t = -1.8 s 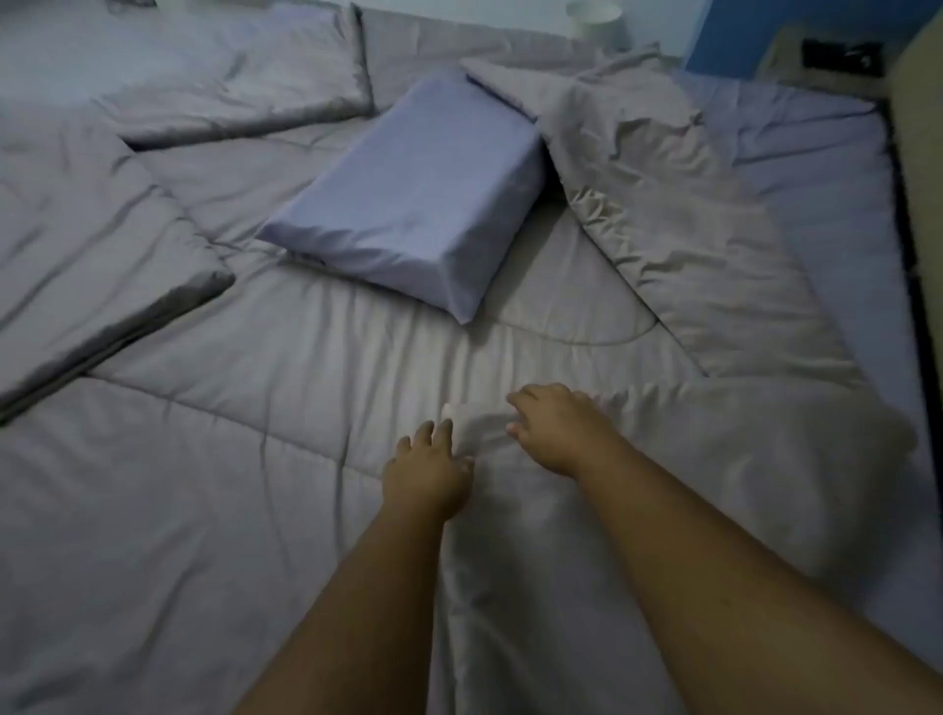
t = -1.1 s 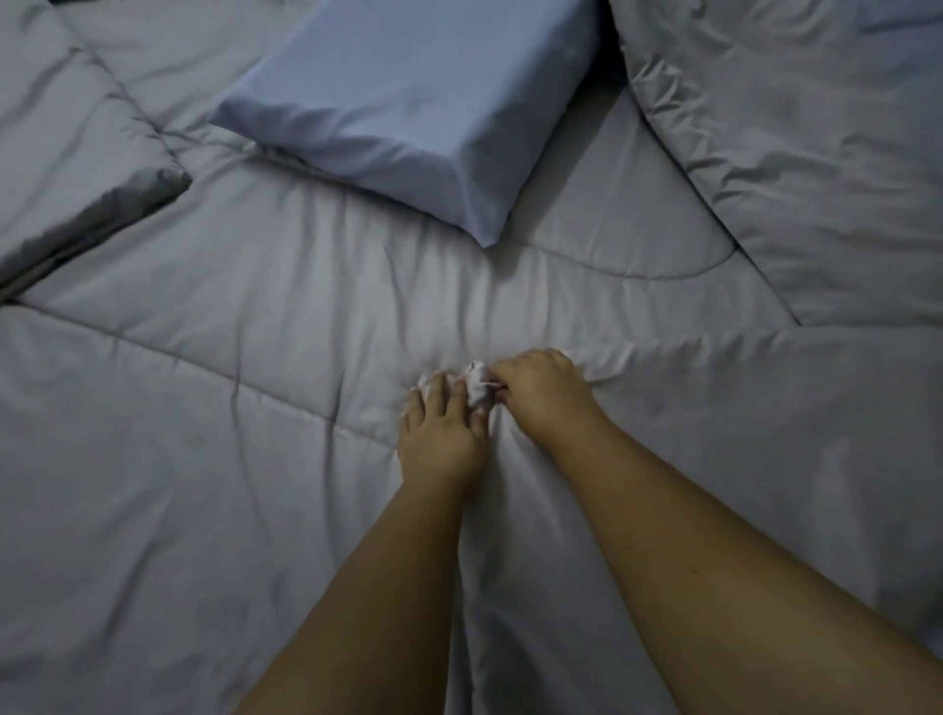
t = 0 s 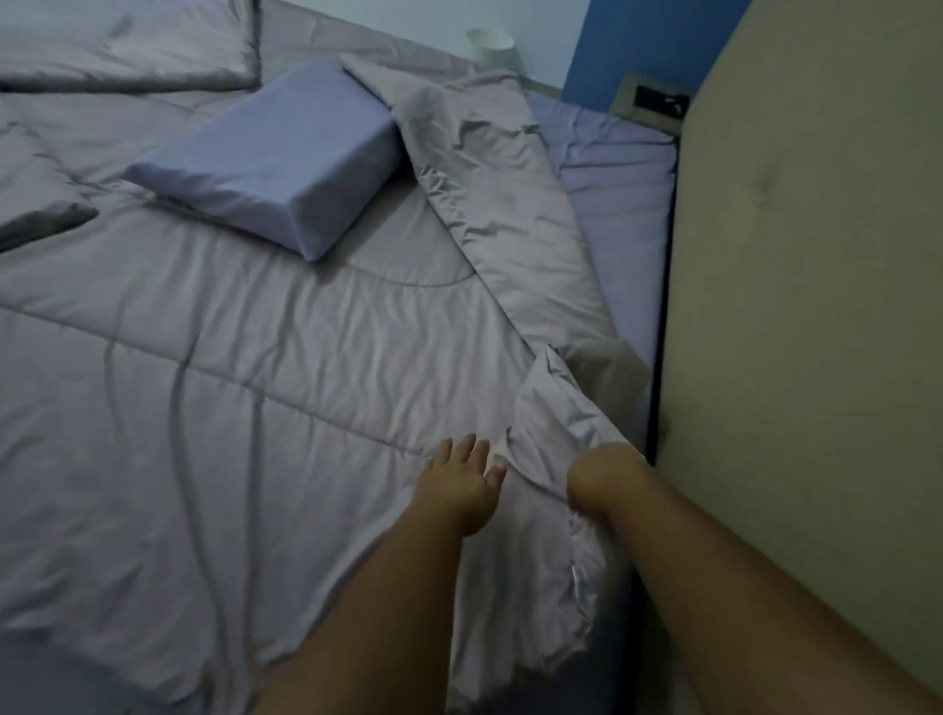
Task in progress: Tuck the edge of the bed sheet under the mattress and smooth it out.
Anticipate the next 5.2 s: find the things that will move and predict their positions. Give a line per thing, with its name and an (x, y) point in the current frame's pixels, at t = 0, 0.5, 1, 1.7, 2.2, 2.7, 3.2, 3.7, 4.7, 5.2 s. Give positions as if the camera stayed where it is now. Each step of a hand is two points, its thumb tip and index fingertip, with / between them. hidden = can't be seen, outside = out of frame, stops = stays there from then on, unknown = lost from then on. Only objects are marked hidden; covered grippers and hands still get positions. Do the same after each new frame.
grey quilted comforter: (273, 346) (351, 368) (410, 384) (459, 407) (467, 419) (468, 423) (464, 421) (269, 300) stops
left hand: (500, 461)/(483, 437) (549, 523)/(531, 489) (548, 516)/(539, 472) (538, 507)/(532, 468) (535, 510)/(535, 469) (541, 510)/(538, 470) (541, 534)/(536, 490) (498, 435)/(496, 405) (43, 286)/(75, 281) outside

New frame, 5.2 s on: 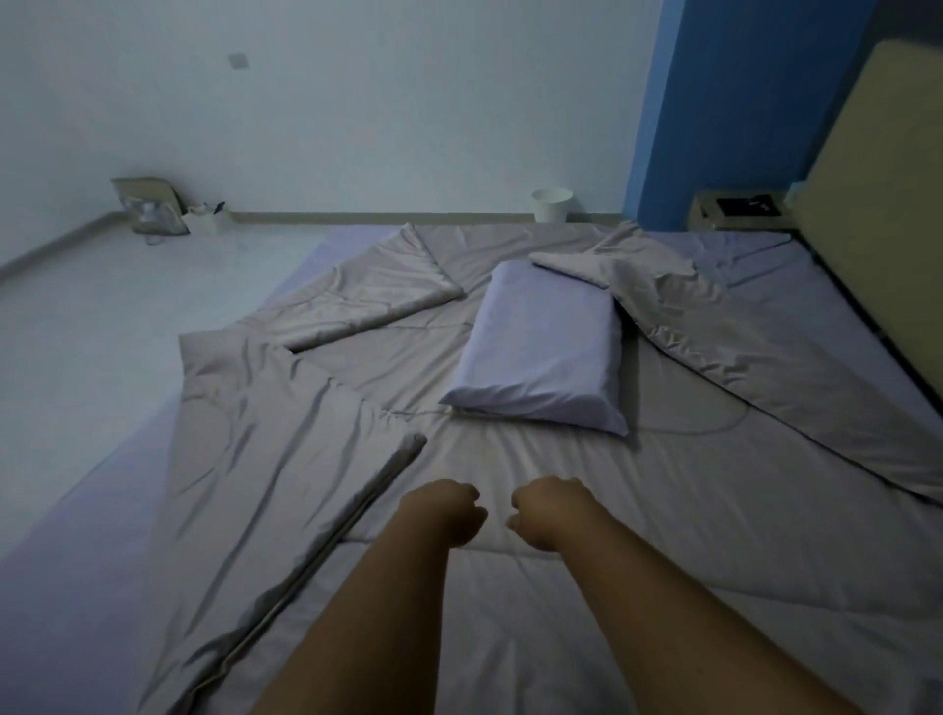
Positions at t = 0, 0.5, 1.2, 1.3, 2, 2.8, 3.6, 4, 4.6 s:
grey quilted comforter: (530, 454) (530, 454) (530, 454) (530, 454) (530, 454) (530, 454) (530, 454) (548, 501) (542, 503)
left hand: (485, 505)/(471, 487) (330, 486)/(337, 464) (182, 471)/(212, 448) (164, 469)/(197, 446) (98, 465)/(144, 447) (77, 467)/(125, 453) (331, 409)/(356, 394) (366, 429)/(387, 417) (348, 435)/(372, 433)
right hand: (510, 509)/(522, 503) (337, 482)/(365, 472) (198, 473)/(231, 475) (174, 471)/(212, 472) (103, 485)/(132, 493) (67, 486)/(99, 498) (324, 433)/(347, 433) (365, 465)/(387, 463) (346, 476)/(365, 480)

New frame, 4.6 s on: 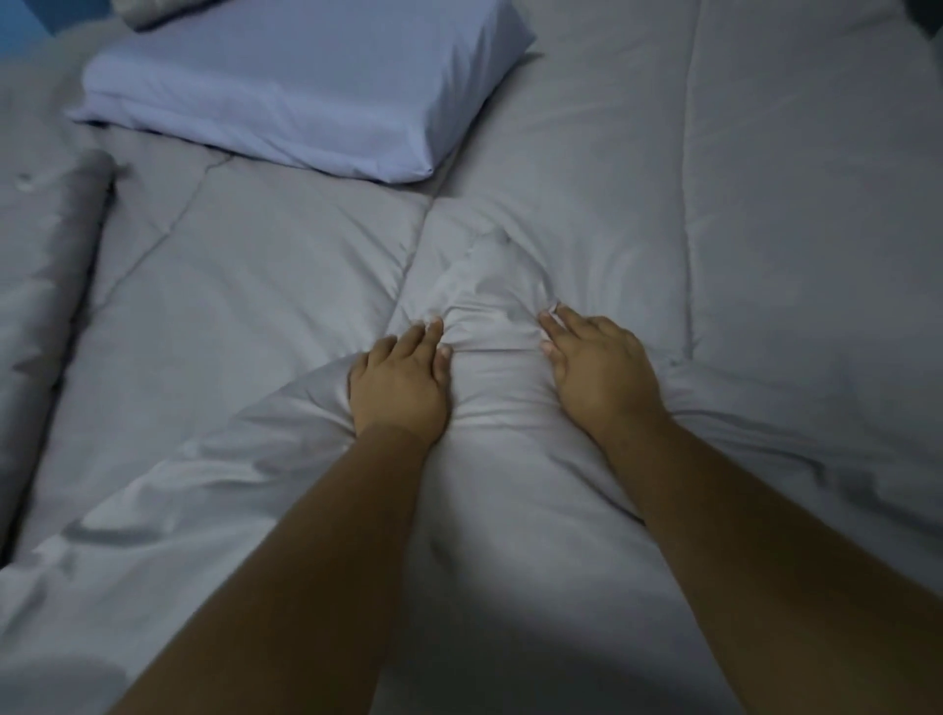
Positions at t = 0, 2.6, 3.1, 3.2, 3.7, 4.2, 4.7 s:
grey quilted comforter: (486, 280) (453, 495) (443, 519) (445, 527) (442, 523) (435, 528) (449, 535)

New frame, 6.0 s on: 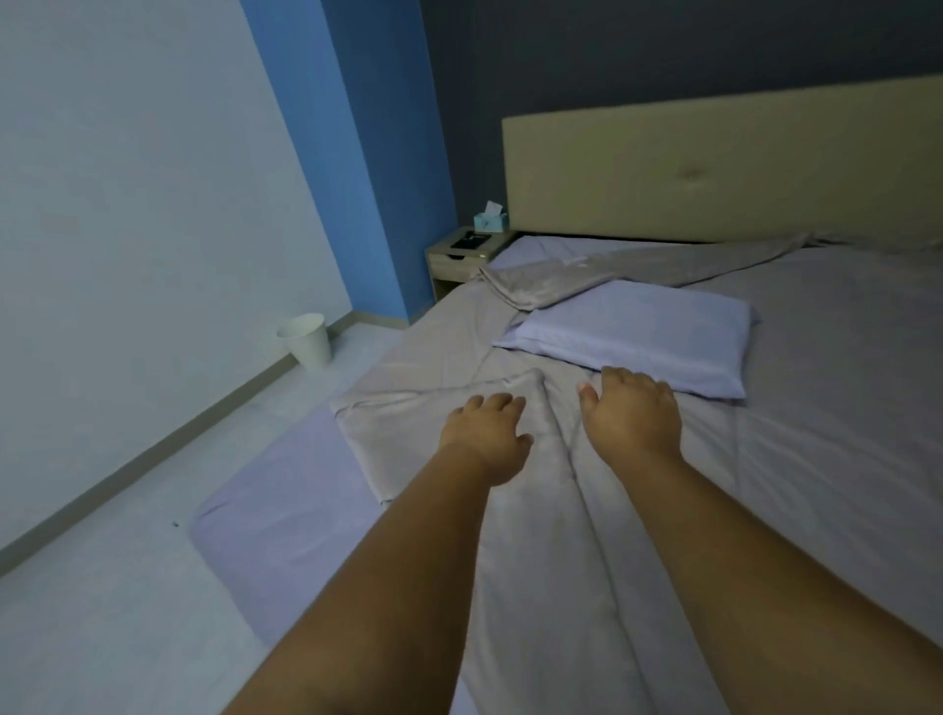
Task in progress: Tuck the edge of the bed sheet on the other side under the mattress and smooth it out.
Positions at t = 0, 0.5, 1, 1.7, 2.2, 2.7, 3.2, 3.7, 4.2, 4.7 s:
grey quilted comforter: (707, 442) (707, 442) (707, 442) (563, 418) (536, 412) (479, 428) (392, 457) (359, 486) (355, 513) (364, 510)
left hand: (533, 429)/(520, 389) (468, 346)/(470, 327) (488, 394)/(492, 375) (491, 404)/(493, 400) (471, 397)/(468, 401) (410, 420)/(410, 421) (330, 462)/(336, 462) (262, 519)/(275, 511) (248, 561)/(259, 557) (242, 566)/(246, 565)
right hand: (590, 387)/(614, 377) (502, 342)/(524, 338) (515, 395)/(534, 382) (525, 420)/(535, 413) (504, 415)/(515, 421) (443, 448)/(456, 459) (348, 493)/(367, 502) (249, 559)/(259, 573) (237, 596)/(245, 614) (307, 567)/(335, 552)

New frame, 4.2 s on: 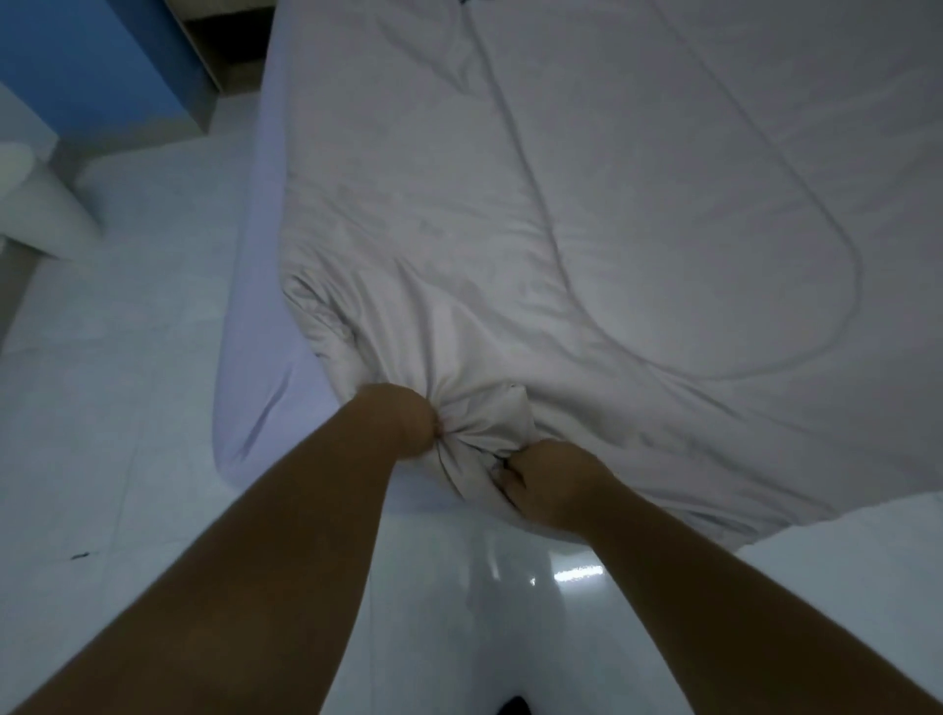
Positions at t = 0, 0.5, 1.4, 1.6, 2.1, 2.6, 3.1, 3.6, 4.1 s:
grey quilted comforter: (634, 206) (622, 210) (609, 226) (612, 228) (670, 105) stops
left hand: (439, 422)/(426, 417) (434, 434)/(422, 437) (405, 350)/(364, 327) (448, 354)/(418, 321) (372, 254)/(348, 223) outside outside outside outside
right hand: (496, 458)/(513, 473) (550, 357)/(563, 318) (553, 361)/(564, 320) (552, 361)/(564, 322) (528, 260)/(555, 313) outside outside outside outside

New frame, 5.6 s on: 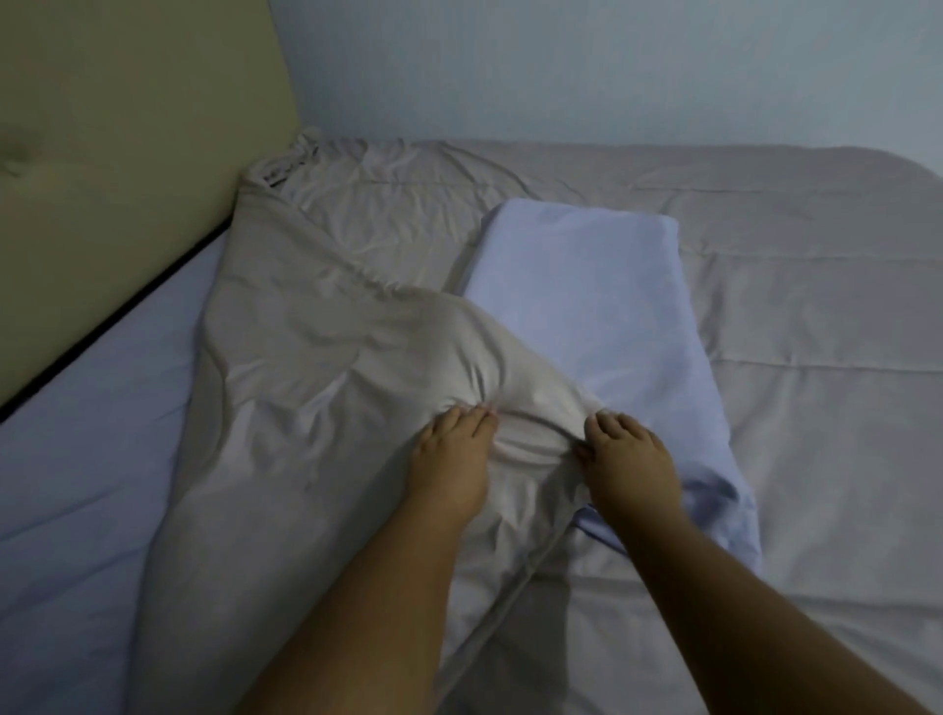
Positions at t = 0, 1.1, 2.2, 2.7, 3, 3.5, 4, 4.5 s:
grey quilted comforter: (751, 383) (270, 385) (160, 462) (165, 487) (162, 499) (150, 496) (163, 480) (163, 480)
left hand: (482, 444)/(494, 418) outside outside outside outside outside outside (169, 466)/(162, 415)
right hand: (583, 470)/(589, 433) outside outside outside outside/(7, 580) outside/(4, 580) outside/(14, 576) (170, 498)/(246, 444)

